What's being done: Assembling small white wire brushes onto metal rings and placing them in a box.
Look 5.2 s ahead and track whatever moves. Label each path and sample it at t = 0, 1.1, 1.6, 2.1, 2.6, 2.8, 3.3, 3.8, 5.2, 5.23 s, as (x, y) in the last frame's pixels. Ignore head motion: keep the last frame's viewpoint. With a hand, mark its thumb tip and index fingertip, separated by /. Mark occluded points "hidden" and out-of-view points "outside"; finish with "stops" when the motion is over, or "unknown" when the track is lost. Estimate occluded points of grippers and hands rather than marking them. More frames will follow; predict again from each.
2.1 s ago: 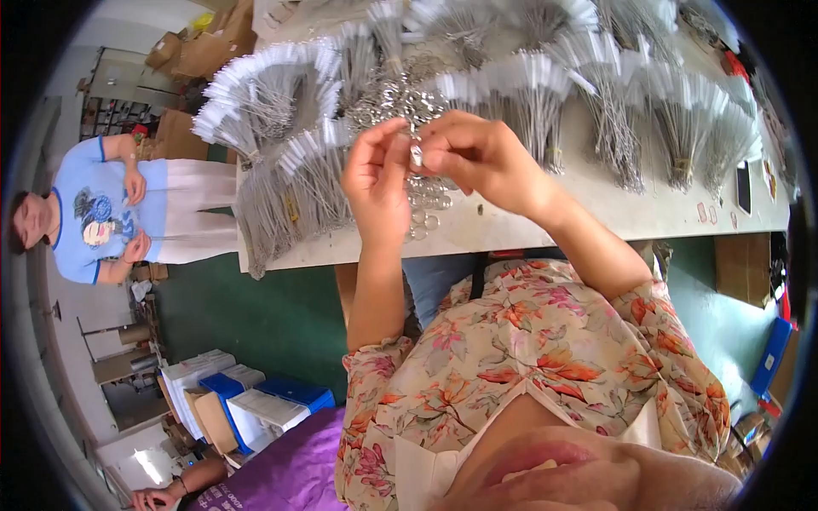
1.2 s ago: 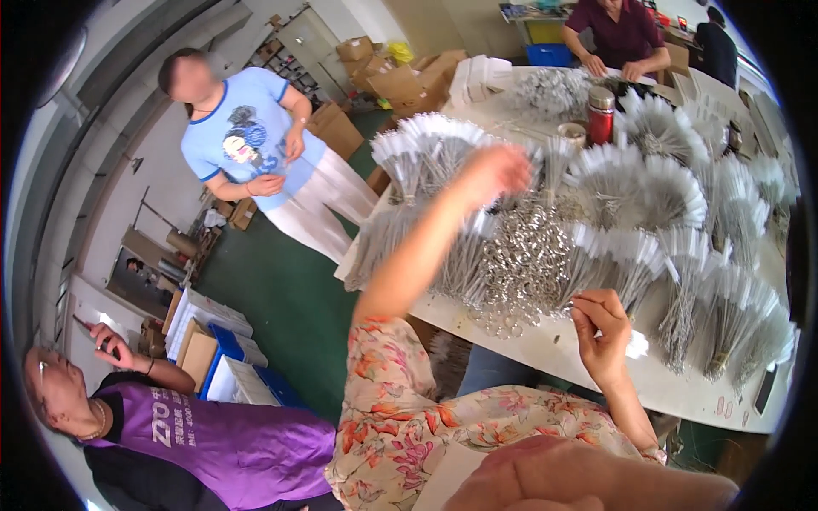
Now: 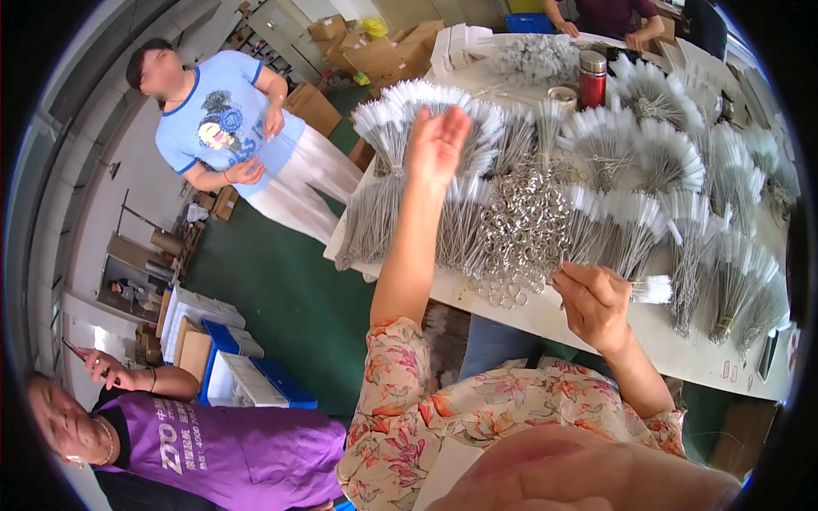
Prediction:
bunch of white wire brushes on a ring: (633, 287) (411, 127) (560, 113) (609, 179) (540, 172) stops
small bunch of white wire brushes: hidden hidden hidden hidden hidden hidden (205, 279) (204, 367) (355, 104) (358, 138)
left hand: (437, 112)/(428, 100) (375, 158)/(349, 119) (399, 115)/(398, 75) (262, 120)/(252, 123) (220, 198)/(216, 200) (223, 131)/(225, 131) (212, 289)/(212, 290) (223, 366)/(216, 355) (393, 120)/(385, 109) (390, 121)/(383, 112)
right hand: (568, 288)/(562, 278) (413, 136)/(396, 143) (433, 131)/(435, 127) (544, 183)/(548, 179) (445, 70)/(455, 64) (478, 62)/(494, 67) (381, 55)/(366, 60) (404, 74)/(408, 70) (379, 128)/(362, 106) (396, 122)/(378, 105)

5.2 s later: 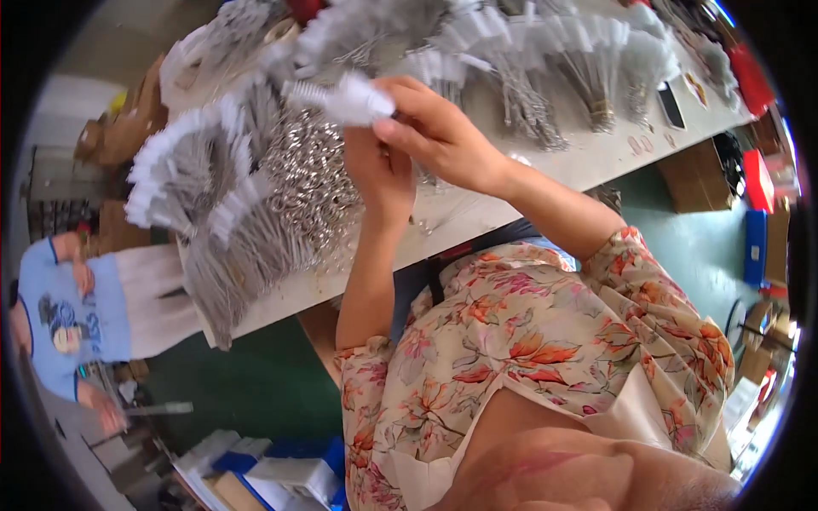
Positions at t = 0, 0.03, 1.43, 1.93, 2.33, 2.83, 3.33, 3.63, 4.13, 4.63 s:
bunch of white wire brushes on a ring: (473, 194) (473, 194) (473, 194) (639, 295) (678, 325) (620, 255) (607, 251) (599, 203) (591, 239) (541, 192)
small bunch of white wire brushes: (355, 102) (359, 137) (651, 297) (641, 300) hidden hidden hidden hidden hidden hidden
left hand: (394, 119)/(386, 108) (391, 120)/(384, 111) (609, 299)/(613, 274) (590, 258)/(580, 254) (599, 249)/(607, 244) (606, 225)/(627, 204) (613, 200)/(639, 177) (629, 180)/(635, 170) (599, 168)/(605, 165) (558, 135)/(576, 143)
right hand: (379, 127)/(363, 105) (397, 121)/(379, 104) (652, 326)/(650, 330) (633, 302)/(631, 298) (607, 276)/(606, 273) (639, 245)/(627, 241) (640, 222)/(631, 207) (644, 207)/(639, 200) (620, 197)/(613, 190) (571, 188)/(574, 180)

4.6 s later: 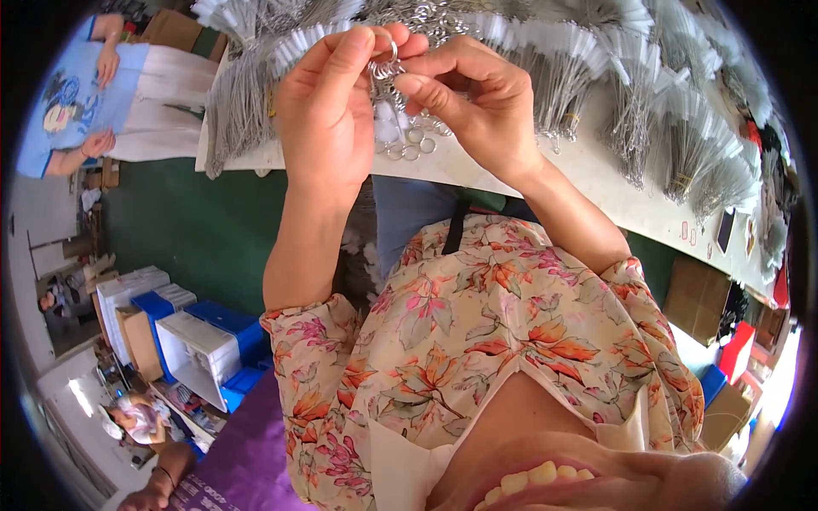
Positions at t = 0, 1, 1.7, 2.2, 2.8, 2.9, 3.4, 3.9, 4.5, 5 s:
bunch of white wire brushes on a ring: (389, 109) (350, 226) (303, 227) (317, 195) (317, 191) (321, 186) (324, 191) (316, 207) (325, 214) (332, 217)
left hand: (354, 35)/(384, 33) (356, 189)/(360, 192) (389, 256)/(388, 246) (315, 211)/(315, 202) (303, 214)/(305, 204) (299, 215)/(303, 205) (310, 222)/(310, 209) (296, 232)/(305, 227) (320, 234)/(315, 230) (326, 236)/(325, 230)
right hand: (404, 85)/(406, 76) (426, 202)/(426, 196) (345, 235)/(343, 251) (348, 213)/(339, 222) (348, 215)/(344, 213) (348, 214)/(343, 213) (348, 223)/(342, 224) (341, 232)/(346, 237) (345, 231)/(355, 238) (355, 236)/(361, 241)

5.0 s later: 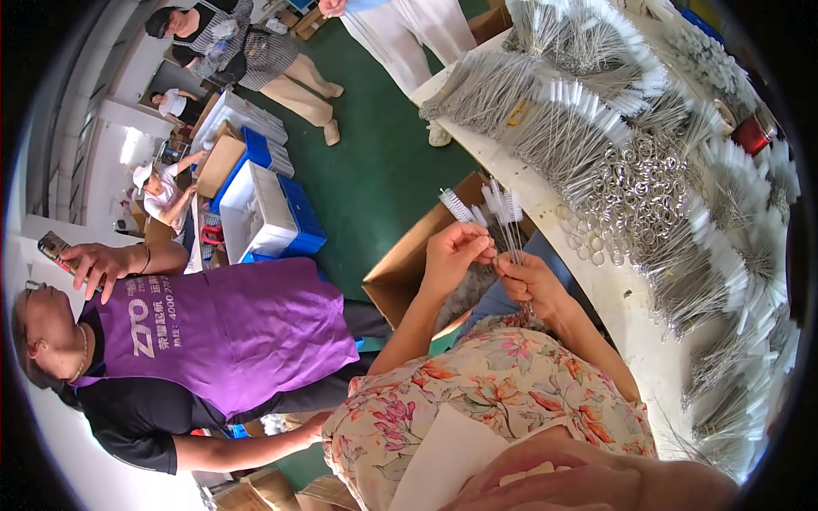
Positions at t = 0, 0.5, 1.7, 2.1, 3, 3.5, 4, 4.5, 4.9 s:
bunch of white wire brushes on a ring: (504, 230) (466, 261) hidden hidden hidden hidden hidden hidden hidden
bunch of white wire brushes: hidden hidden hidden hidden (671, 66) (632, 89) (586, 137) (661, 142) (656, 217)
left hand: (483, 237)/(485, 233) (473, 256)/(476, 255) (598, 60)/(591, 60) (604, 67)/(600, 64) (667, 81)/(662, 81) (621, 113)/(623, 118) (570, 164)/(576, 175) (647, 177)/(651, 183) (693, 222)/(697, 215)
right hand: (504, 258)/(502, 265) (484, 293)/(484, 266) (725, 227)/(719, 225) (724, 171)/(725, 173) unknown

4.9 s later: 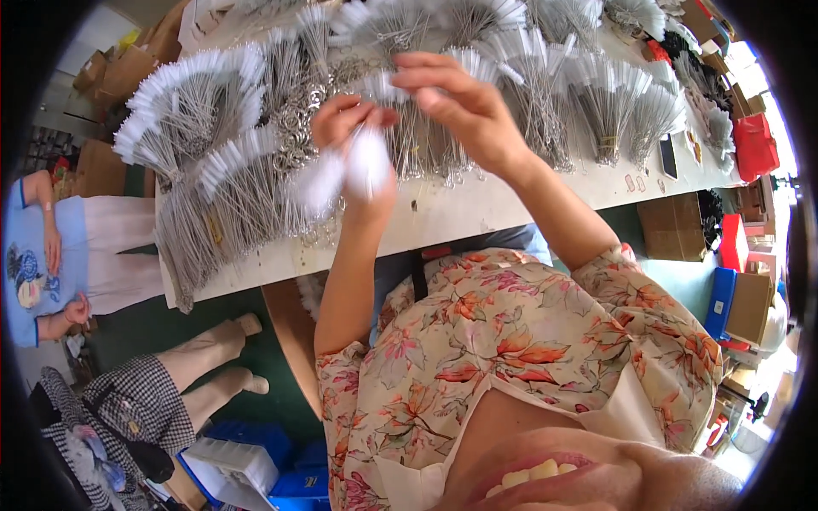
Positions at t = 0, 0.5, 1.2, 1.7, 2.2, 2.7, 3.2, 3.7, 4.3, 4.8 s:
bunch of white wire brushes: (351, 164) (567, 144) (476, 234) (507, 171) (438, 158) (454, 136) (346, 183) (349, 206) (435, 158) (359, 192)
metal ring: hidden hidden hidden hidden (348, 171) (348, 198) (336, 189) (334, 200) (328, 188) (338, 189)
left hand: (380, 115)/(376, 106) (445, 214)/(440, 193) (438, 231)/(431, 216) (340, 155)/(330, 158) (337, 162)/(342, 161) (345, 207)/(343, 178) (338, 204)/(307, 170) (330, 212)/(310, 173) (325, 202)/(309, 169) (335, 203)/(320, 171)
right hand: (413, 103)/(394, 91) (511, 170)/(511, 172) (462, 230)/(466, 241) (432, 174)/(432, 176) (363, 186)/(358, 181) (379, 214)/(372, 208) (348, 184)/(340, 196) (356, 206)/(350, 208) (347, 197)/(340, 179) (350, 207)/(347, 188)

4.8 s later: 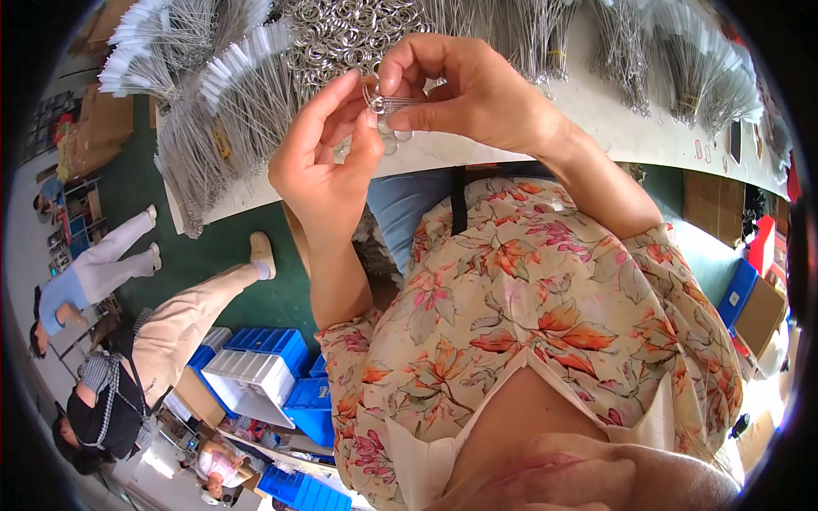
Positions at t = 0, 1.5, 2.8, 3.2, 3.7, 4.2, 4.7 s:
bunch of white wire brushes: (406, 103) (440, 113) (547, 127) (547, 124) (563, 116) stops
metal ring: (373, 96) (383, 90) (458, 136) hidden hidden hidden hidden
left hand: (368, 115)/(347, 73) (382, 102)/(363, 75) (184, 145)/(181, 144) (140, 166)/(121, 178) (39, 314)/(36, 344) (78, 243)/(66, 255) (94, 192)/(79, 218)
right hand: (391, 122)/(386, 95) (413, 91)/(400, 87) (479, 137)/(469, 132) (480, 138)/(474, 131) (493, 136)/(488, 131) (489, 130)/(483, 127) (497, 129)/(489, 125)

